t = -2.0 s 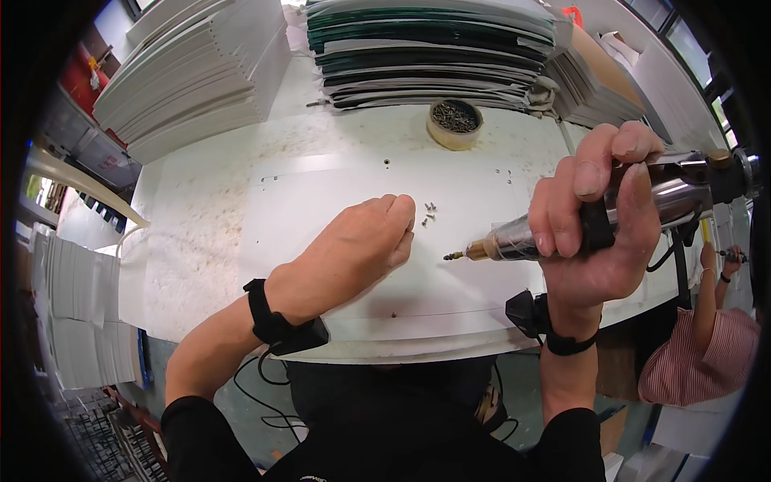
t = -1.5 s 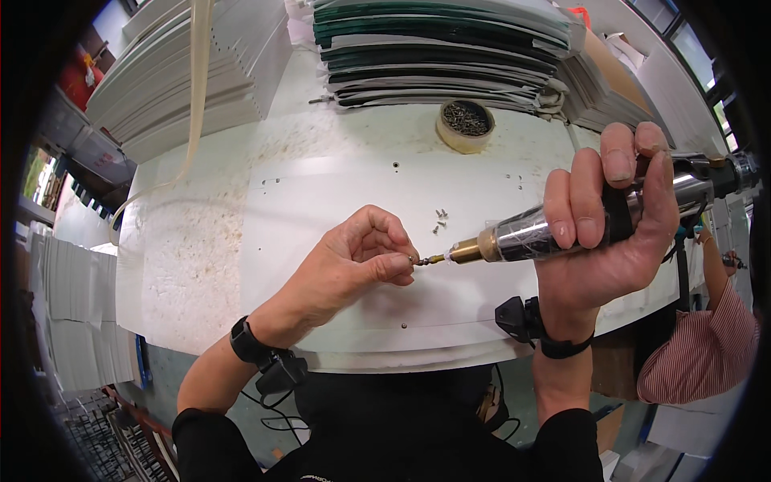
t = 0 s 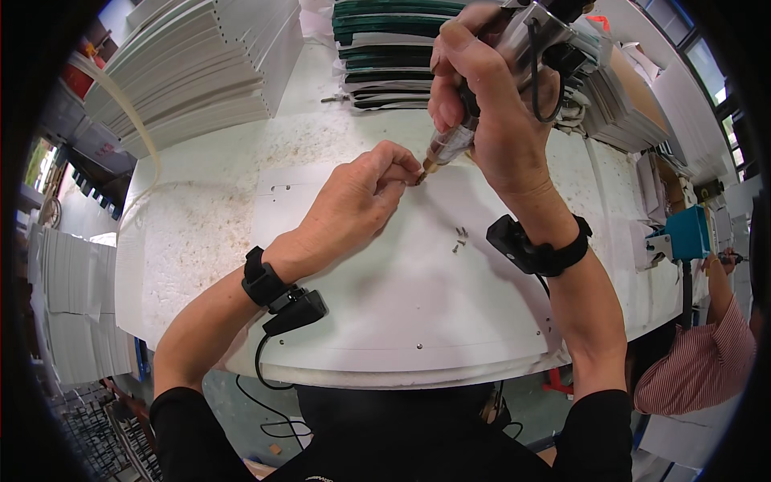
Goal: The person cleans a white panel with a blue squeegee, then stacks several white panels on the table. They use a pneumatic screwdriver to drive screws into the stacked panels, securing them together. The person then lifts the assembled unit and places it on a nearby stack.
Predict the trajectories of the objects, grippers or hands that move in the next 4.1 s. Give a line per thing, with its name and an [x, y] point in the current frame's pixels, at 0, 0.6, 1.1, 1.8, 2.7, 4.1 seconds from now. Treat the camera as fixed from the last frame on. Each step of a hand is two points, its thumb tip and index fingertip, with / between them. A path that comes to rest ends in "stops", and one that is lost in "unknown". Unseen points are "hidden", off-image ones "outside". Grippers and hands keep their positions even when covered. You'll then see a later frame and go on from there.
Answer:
silver pneumatic screwdriver: [496, 75] [470, 74] [464, 71] [667, 235] [354, 383] [149, 332]
small metal screw: hidden hidden hidden hidden [333, 329] [254, 336]
left hand: [400, 185]/[411, 175] [392, 224]/[408, 181] [389, 223]/[408, 186] [443, 233]/[446, 228] [293, 356]/[284, 344] [256, 327]/[252, 310]
right hand: [447, 26]/[450, 54] [416, 34]/[432, 53] [395, 47]/[405, 70] [680, 198]/[654, 164] [507, 365]/[379, 368] [124, 324]/[154, 306]

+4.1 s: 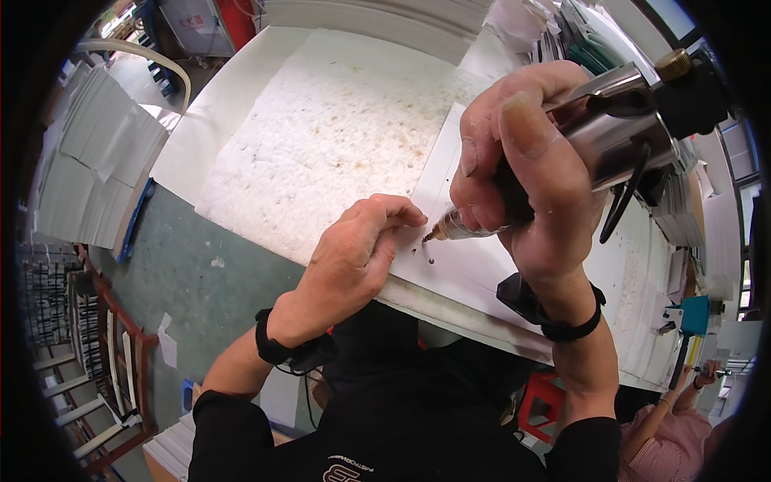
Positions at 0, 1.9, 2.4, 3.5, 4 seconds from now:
silver pneumatic screwdriver: [572, 151] [706, 286] [711, 321] [704, 311] [714, 296]
left hand: [394, 237]/[413, 216] [570, 241]/[579, 237] [567, 294]/[565, 281] [566, 294]/[564, 284] [562, 287]/[567, 267]
right hand: [522, 110]/[503, 129] [698, 280]/[698, 265] [721, 303]/[713, 290] [716, 298]/[709, 286] [738, 274]/[727, 262]

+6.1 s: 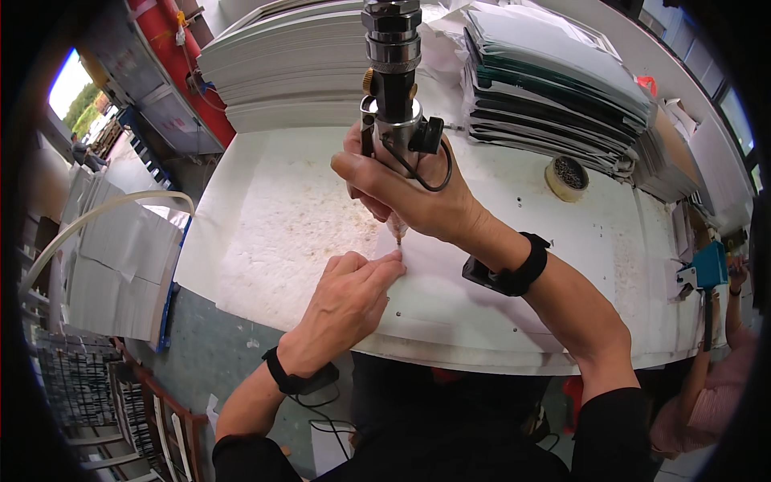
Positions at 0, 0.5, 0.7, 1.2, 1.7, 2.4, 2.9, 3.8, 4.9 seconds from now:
silver pneumatic screwdriver: [395, 120] [675, 175] [685, 203] [661, 236] [616, 171] [567, 153] [473, 81] [445, 81] [331, 114]
small metal screw: [544, 260] [544, 260] [543, 261] [499, 256] [444, 250] [434, 258] [405, 196] [392, 188] [363, 213]
left hand: [382, 289]/[399, 271] [501, 270]/[514, 259] [528, 263]/[541, 257] [525, 260]/[526, 255] [441, 251]/[433, 244] [426, 259]/[420, 247] [398, 211]/[403, 192] [378, 196]/[389, 173] [396, 284]/[394, 237]
right hand: [339, 161]/[353, 166] [676, 136]/[649, 145] [688, 168]/[667, 176] [686, 190]/[672, 189] [661, 107]/[628, 104] [603, 77]/[564, 97] [414, 48]/[415, 75] [387, 77]/[399, 92] [272, 152]/[287, 148]

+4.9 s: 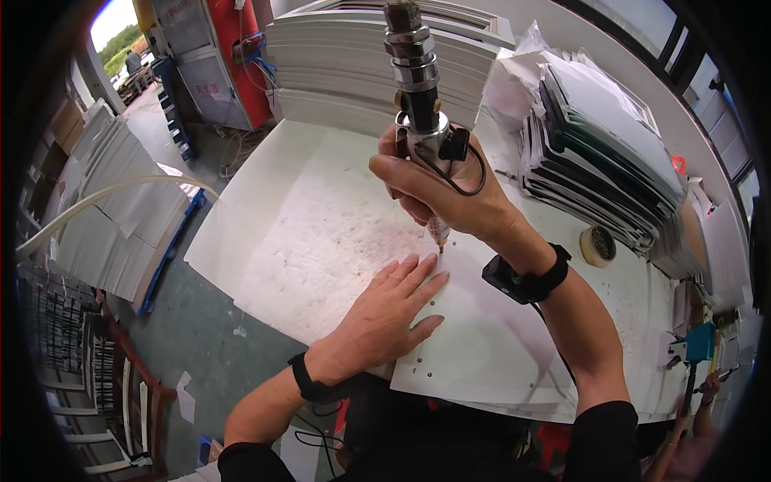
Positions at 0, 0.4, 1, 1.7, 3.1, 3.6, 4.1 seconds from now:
silver pneumatic screwdriver: [424, 139] [284, 202] [325, 206] [376, 207] stops
white framed mirror panel: [512, 319] [512, 319] [512, 319] [512, 319] [537, 359] [535, 400] [537, 423]
left hand: [436, 319]/[444, 273] [437, 315]/[446, 272] [432, 313]/[445, 277] [416, 314]/[435, 281] [467, 337]/[473, 297] [511, 367]/[520, 317] [541, 408]/[546, 361]
right hand: [374, 166]/[383, 165] [299, 223]/[299, 195] [390, 211]/[368, 190] [578, 313]/[572, 303] [589, 419]/[609, 406] [579, 448]/[575, 444] [566, 481]/[560, 472]

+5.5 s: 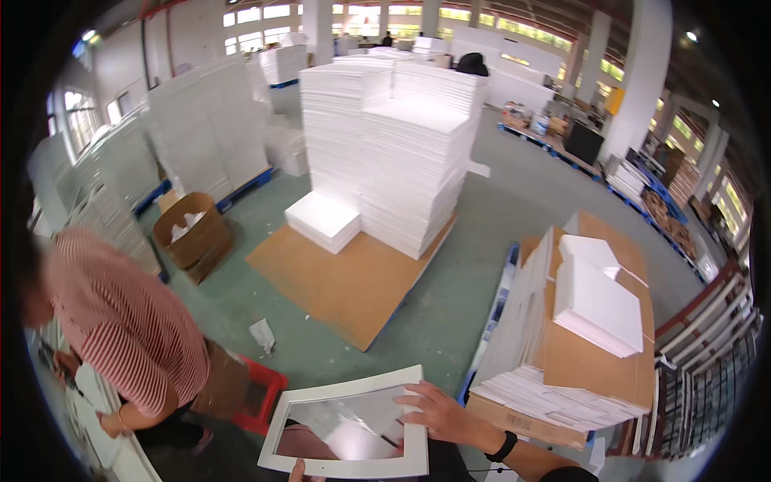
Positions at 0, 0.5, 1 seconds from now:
white framed mirror panel: [346, 428] [440, 282] [452, 172]
left hand: [314, 470]/[308, 460] [378, 311]/[385, 316] [417, 170]/[419, 177]
right hand: [421, 421]/[404, 417] [513, 314]/[489, 326] [527, 190]/[518, 203]

